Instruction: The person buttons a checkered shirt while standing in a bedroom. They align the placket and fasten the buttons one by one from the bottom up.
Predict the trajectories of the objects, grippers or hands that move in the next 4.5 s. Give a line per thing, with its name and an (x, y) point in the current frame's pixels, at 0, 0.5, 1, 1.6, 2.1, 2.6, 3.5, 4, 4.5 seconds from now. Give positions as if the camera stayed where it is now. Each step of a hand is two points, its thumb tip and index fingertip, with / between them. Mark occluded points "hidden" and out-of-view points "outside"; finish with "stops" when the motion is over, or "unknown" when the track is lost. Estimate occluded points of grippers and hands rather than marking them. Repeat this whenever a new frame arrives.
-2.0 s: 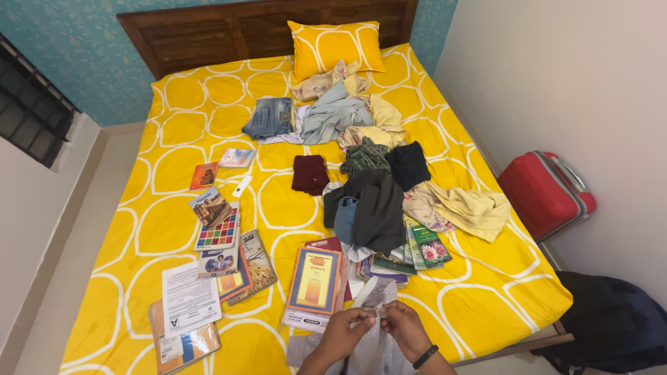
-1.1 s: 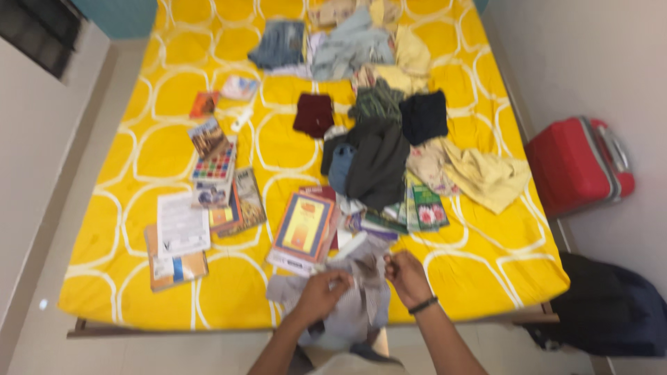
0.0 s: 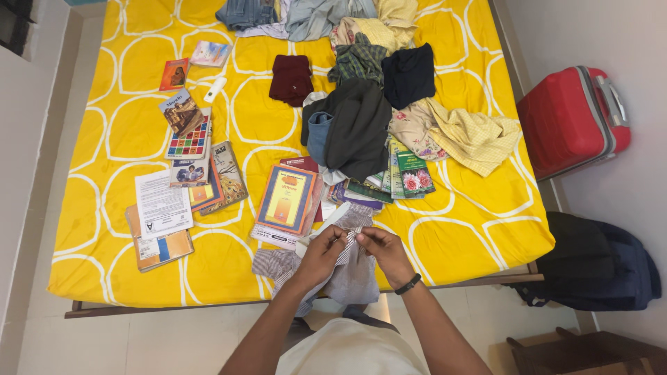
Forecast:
lilac checkered shirt with white collar: (348, 269) (347, 266) (346, 265) (341, 261) (337, 270) (290, 88) (340, 179) (331, 170) (330, 158)
left hand: (345, 240)/(346, 241) (341, 238)/(342, 239) (339, 237)/(339, 238) (313, 228)/(316, 222) (240, 219)/(244, 212) outside (201, 236)/(204, 232) (240, 224)/(238, 229) (290, 247)/(295, 230)
right hand: (360, 238)/(358, 234) (365, 234)/(361, 234) (362, 234)/(360, 234) (386, 222)/(382, 226) (429, 208)/(429, 210) unknown

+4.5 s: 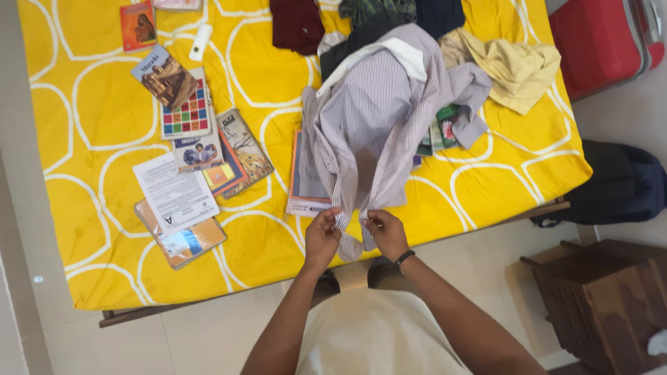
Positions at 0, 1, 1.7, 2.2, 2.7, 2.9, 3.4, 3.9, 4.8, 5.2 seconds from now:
lilac checkered shirt with white collar: (367, 125) (373, 130) (375, 136) stops
left hand: (338, 232)/(339, 212) (359, 226)/(351, 220) (361, 227)/(353, 219) (363, 228)/(355, 220) (365, 224)/(361, 217) (366, 222)/(359, 214) (361, 223)/(356, 219) (360, 222)/(355, 220) (368, 230)/(364, 217) (375, 240)/(374, 224)
right hand: (364, 222)/(368, 218) (368, 230)/(366, 226) (371, 228)/(370, 222) (371, 229)/(367, 222) (371, 227)/(372, 223) (369, 231)/(372, 226) (368, 234)/(371, 226) (371, 232)/(371, 223) (381, 221)/(377, 222) (384, 226)/(378, 221)

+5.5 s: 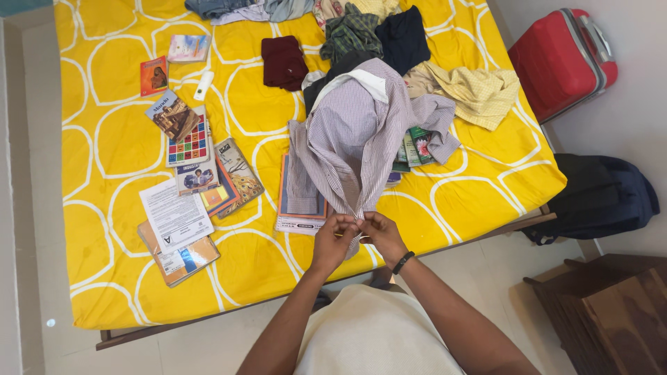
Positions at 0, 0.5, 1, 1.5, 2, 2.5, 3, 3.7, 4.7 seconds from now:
left hand: (353, 228)/(351, 220) (347, 222)/(347, 213) (351, 219)/(354, 217) (355, 214)/(352, 213) (357, 213)/(357, 213) (359, 209)/(359, 210) (357, 206)/(358, 216) (359, 214)/(362, 213) (361, 215)/(362, 213)
right hand: (361, 223)/(359, 221) (357, 242)/(362, 216) (361, 244)/(366, 214) (365, 249)/(365, 216) (368, 246)/(367, 211) (370, 245)/(368, 209) (373, 246)/(361, 212) (365, 219)/(368, 212) (366, 218)/(365, 214)

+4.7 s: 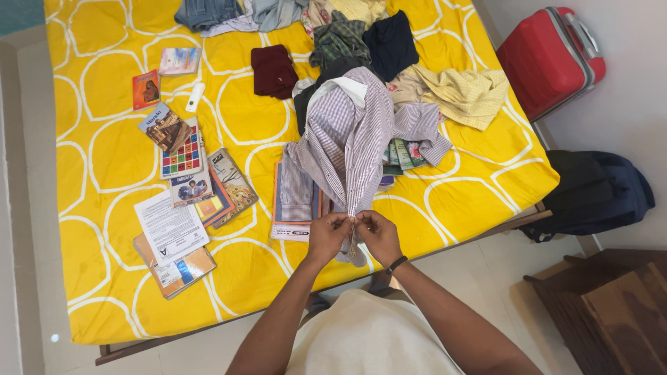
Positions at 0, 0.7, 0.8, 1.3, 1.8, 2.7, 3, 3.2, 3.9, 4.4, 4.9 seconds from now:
lilac checkered shirt with white collar: (346, 149) (347, 151) (348, 152) (346, 154) (347, 157) (345, 165) (345, 175) (345, 174) (343, 170) stops
left hand: (351, 221)/(352, 218) (359, 227)/(359, 221) (360, 227)/(360, 223) (352, 220)/(352, 218) (354, 225)/(351, 216) (340, 217)/(344, 218) (347, 231)/(340, 223) (344, 234)/(343, 227) (349, 230)/(346, 220) (347, 233)/(351, 222) (341, 225)/(339, 220)
right hand: (356, 223)/(355, 219) (366, 215)/(360, 215) (367, 213)/(362, 214) (359, 224)/(357, 215) (360, 226)/(357, 223) (348, 253)/(346, 248) (350, 268)/(350, 263) (352, 272)/(353, 268) (356, 229)/(351, 226) (351, 232)/(345, 225) (356, 228)/(350, 220)

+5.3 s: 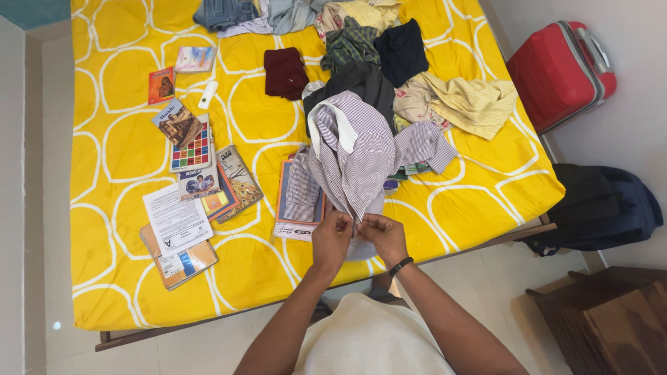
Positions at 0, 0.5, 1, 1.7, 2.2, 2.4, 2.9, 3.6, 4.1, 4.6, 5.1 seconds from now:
lilac checkered shirt with white collar: (352, 167) (352, 166) (353, 169) (352, 168) (351, 169) (352, 169) (353, 169) (354, 182) stops
right hand: (361, 226)/(359, 218) (362, 224)/(360, 217) (360, 226)/(358, 218) (353, 229)/(355, 221) (354, 227)/(354, 222) (356, 225)/(355, 223) (355, 243)/(358, 229) (356, 270)/(355, 255) (362, 254)/(360, 244) (359, 232)/(358, 225) (361, 233)/(354, 230)

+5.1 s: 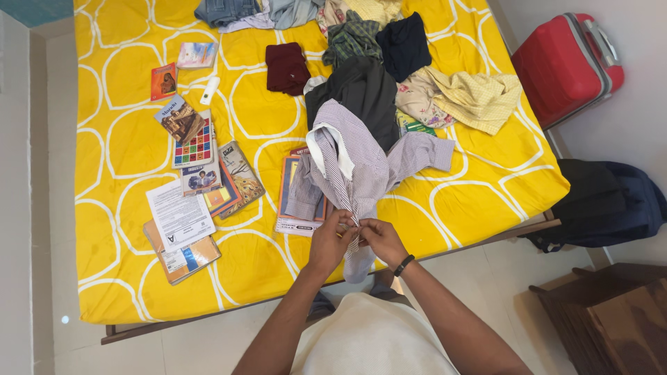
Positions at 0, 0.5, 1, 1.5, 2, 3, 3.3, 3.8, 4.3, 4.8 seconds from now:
left hand: (355, 231)/(350, 215) (341, 227)/(335, 216) (354, 228)/(343, 219) (350, 226)/(341, 214) (354, 223)/(345, 215) (344, 202)/(336, 196) stops
right hand: (362, 229)/(355, 226) (362, 229)/(356, 228) (358, 229)/(355, 226) (360, 227)/(355, 222) (356, 226)/(356, 222) (350, 207)/(350, 206) (350, 206)/(350, 202) (354, 201)/(350, 201) (354, 204)/(351, 205) (353, 206)/(356, 203)

